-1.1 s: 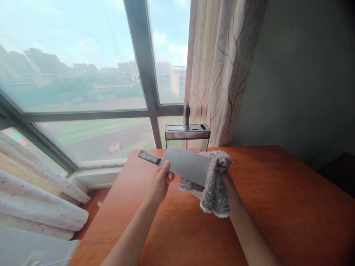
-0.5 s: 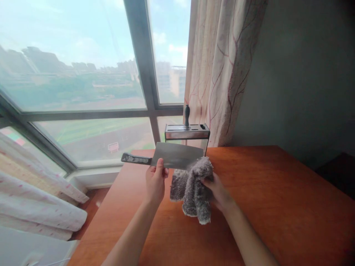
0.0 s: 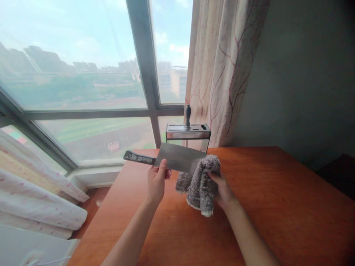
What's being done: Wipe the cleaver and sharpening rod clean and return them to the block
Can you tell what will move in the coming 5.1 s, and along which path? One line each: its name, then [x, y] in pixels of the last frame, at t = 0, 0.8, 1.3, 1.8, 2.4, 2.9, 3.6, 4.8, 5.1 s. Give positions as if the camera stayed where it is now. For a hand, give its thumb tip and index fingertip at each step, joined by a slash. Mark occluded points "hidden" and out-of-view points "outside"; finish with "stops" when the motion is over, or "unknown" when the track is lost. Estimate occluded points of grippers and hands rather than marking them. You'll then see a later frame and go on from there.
steel cleaver with dark handle: [173, 157] [177, 165] [179, 178] [185, 194] [183, 189] [178, 185] [181, 191] [178, 183] [182, 195]
fluffy gray cloth: [201, 185] [206, 196] [210, 197] [207, 196] [205, 191] [198, 200] [198, 193] [197, 199] [199, 193]
left hand: [166, 161]/[168, 174] [168, 162]/[165, 176] [172, 164]/[168, 176] [184, 174]/[177, 185] [181, 171]/[174, 183] [178, 169]/[174, 180] [184, 173]/[179, 185] [176, 167]/[171, 179] [187, 178]/[179, 186]
right hand: [208, 172]/[206, 168] [202, 183]/[199, 176] [204, 188]/[199, 179] [202, 185]/[199, 178] [206, 178]/[203, 174] [194, 195]/[189, 181] [194, 181]/[193, 175] [191, 189]/[189, 179] [195, 182]/[195, 174]

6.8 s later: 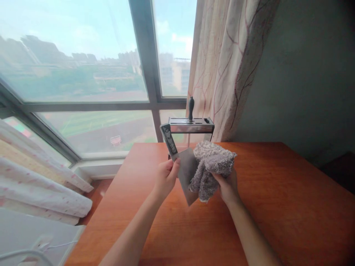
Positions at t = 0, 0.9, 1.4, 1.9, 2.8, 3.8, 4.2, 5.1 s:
steel cleaver with dark handle: [185, 168] [171, 151] [186, 152] [199, 150] [211, 151] [209, 150] [211, 151] [212, 152]
fluffy gray cloth: [211, 168] [205, 176] [212, 170] [226, 165] [227, 166] [217, 166] [224, 164] [210, 170]
left hand: [180, 161]/[176, 175] [158, 152]/[163, 155] [181, 160]/[180, 172] [180, 161]/[184, 161] [194, 171]/[195, 166] [192, 167]/[194, 164] [197, 171]/[199, 167] [221, 196]/[219, 179]
right hand: [210, 170]/[214, 159] [208, 168]/[207, 163] [218, 163]/[216, 160] [237, 160]/[229, 154] [235, 160]/[228, 155] [223, 161]/[221, 156] [230, 161]/[227, 154] [217, 165]/[211, 161]

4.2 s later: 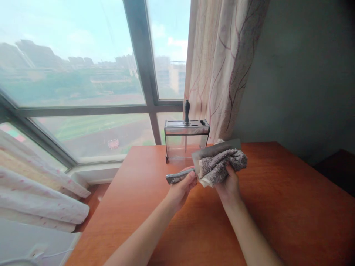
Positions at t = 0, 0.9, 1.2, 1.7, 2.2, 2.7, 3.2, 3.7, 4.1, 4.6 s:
steel cleaver with dark handle: [206, 153] [207, 153] [204, 153] [183, 150] [192, 161] [191, 166] [183, 168] [183, 167] [182, 172] [180, 171]
fluffy gray cloth: [220, 165] [206, 172] [193, 168] [165, 160] [174, 164] [173, 166] [155, 158] [148, 160] [147, 164] [132, 161]
left hand: [193, 173]/[196, 168] [216, 197]/[215, 180] [193, 175]/[196, 167] [166, 161]/[166, 156] [173, 161]/[175, 157] [176, 163]/[179, 161] [153, 155]/[155, 151] [148, 157]/[150, 152] [147, 160]/[147, 155] [125, 159]/[131, 151]
right hand: [225, 162]/[222, 156] [212, 166]/[207, 163] [198, 173]/[199, 162] [197, 169]/[194, 164] [195, 174]/[189, 169] [191, 177]/[186, 167] [195, 178]/[188, 175] [203, 173]/[199, 180] [198, 184]/[196, 189] [202, 178]/[198, 184]

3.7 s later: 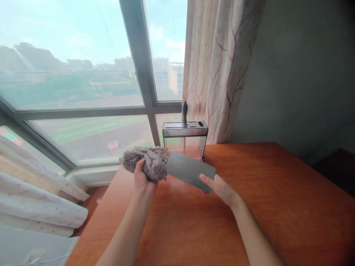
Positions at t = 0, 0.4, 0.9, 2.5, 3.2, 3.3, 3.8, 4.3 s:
steel cleaver with dark handle: [182, 168] [181, 174] [178, 173] [187, 170] [188, 164] [188, 163] [186, 171] [181, 172]
fluffy gray cloth: [146, 163] [145, 166] [130, 164] [167, 171] [174, 173] [178, 175] [164, 169] [152, 166]
left hand: [146, 159]/[148, 154] [146, 162]/[145, 157] [123, 161]/[129, 153] [169, 168]/[171, 165] [176, 171]/[179, 168] [181, 174]/[183, 170] [167, 167]/[169, 165] [149, 162]/[151, 157]
right hand: [202, 175]/[198, 182] [197, 186]/[195, 191] [201, 179]/[197, 185] [189, 184]/[188, 191] [191, 181]/[190, 192] [194, 179]/[189, 186] [190, 185]/[190, 201] [193, 185]/[184, 189]

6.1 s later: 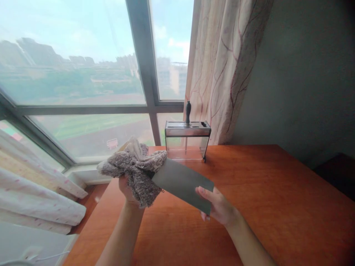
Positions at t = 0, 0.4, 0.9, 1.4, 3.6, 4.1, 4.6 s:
steel cleaver with dark handle: [175, 180] [176, 187] [177, 176] [178, 173] [188, 169] [190, 172] [186, 172]
fluffy gray cloth: [135, 171] [144, 167] [142, 169] [141, 168] hidden [171, 175] [159, 169]
left hand: [125, 168]/[136, 158] [144, 161]/[145, 158] [137, 166]/[144, 159] [136, 165]/[143, 160] unknown
right hand: [198, 188]/[195, 199] [189, 199]/[191, 203] [197, 184]/[196, 198] [201, 179]/[202, 191] [214, 176]/[216, 184] [197, 185]/[201, 202] [198, 187]/[202, 203]

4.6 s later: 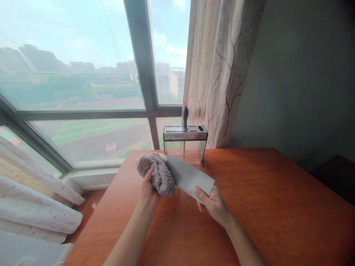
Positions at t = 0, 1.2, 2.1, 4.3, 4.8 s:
steel cleaver with dark handle: [184, 176] [182, 172] [177, 178] [186, 176] [188, 167]
fluffy gray cloth: [158, 173] [151, 174] [140, 172] hidden [170, 183]
left hand: [155, 167]/[157, 165] [147, 169]/[151, 166] [136, 169]/[136, 164] unknown
right hand: [195, 190]/[200, 207] [202, 182]/[200, 193] [196, 190]/[194, 201] [211, 180]/[212, 188] [207, 180]/[208, 197]

